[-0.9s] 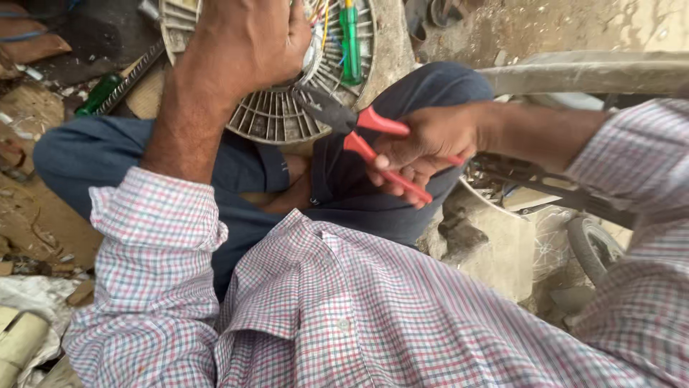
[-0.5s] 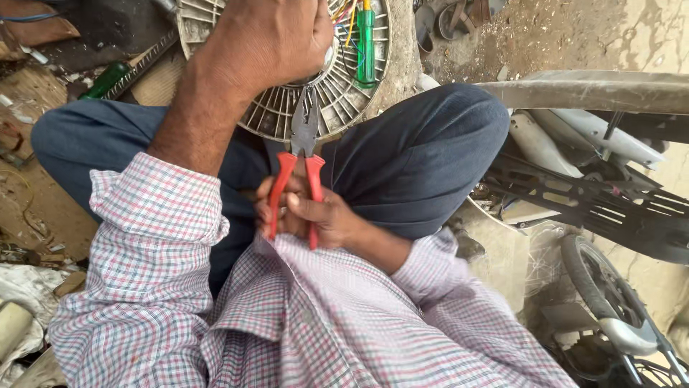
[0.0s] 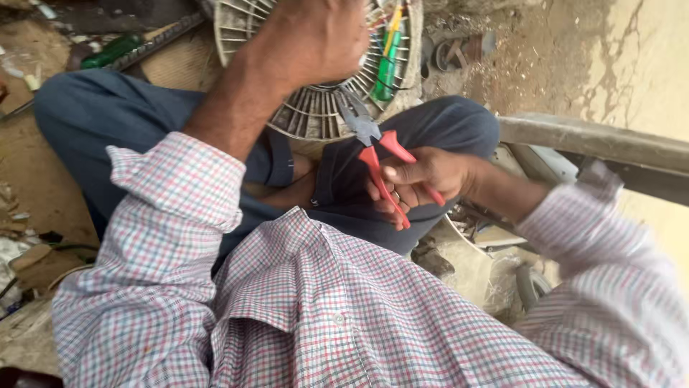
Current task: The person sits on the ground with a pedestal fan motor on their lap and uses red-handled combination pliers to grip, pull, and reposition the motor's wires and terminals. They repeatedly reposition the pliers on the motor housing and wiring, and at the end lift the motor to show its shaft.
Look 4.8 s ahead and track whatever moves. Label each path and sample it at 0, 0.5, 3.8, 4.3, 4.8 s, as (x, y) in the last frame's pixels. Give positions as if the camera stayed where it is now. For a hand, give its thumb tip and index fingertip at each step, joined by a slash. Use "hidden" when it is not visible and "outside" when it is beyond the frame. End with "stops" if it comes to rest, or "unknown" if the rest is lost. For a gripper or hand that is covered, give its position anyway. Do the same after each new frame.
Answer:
red-handled combination pliers: (376, 144) (361, 149) (384, 93) (452, 146) (412, 164)
left hand: (357, 23)/(350, 16) (333, 25)/outside unknown
right hand: (390, 171)/(376, 195) (380, 214)/(363, 208) (555, 108)/(500, 52) outside/(607, 124) (542, 173)/(513, 143)

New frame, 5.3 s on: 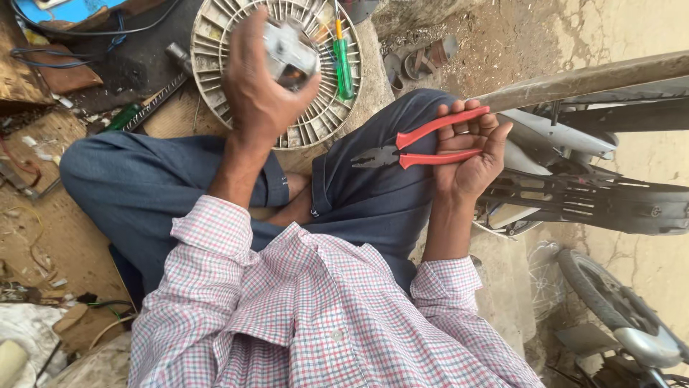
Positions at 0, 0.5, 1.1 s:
red-handled combination pliers: (405, 151) (416, 151) (421, 152)
metal fan motor with shaft: (287, 56) (150, 60) (142, 91)
left hand: (314, 67)/outside (91, 70)/(105, 41) (67, 116)/(119, 72)
right hand: (513, 130)/(484, 115) (523, 130)/(491, 118) (530, 130)/(497, 123)

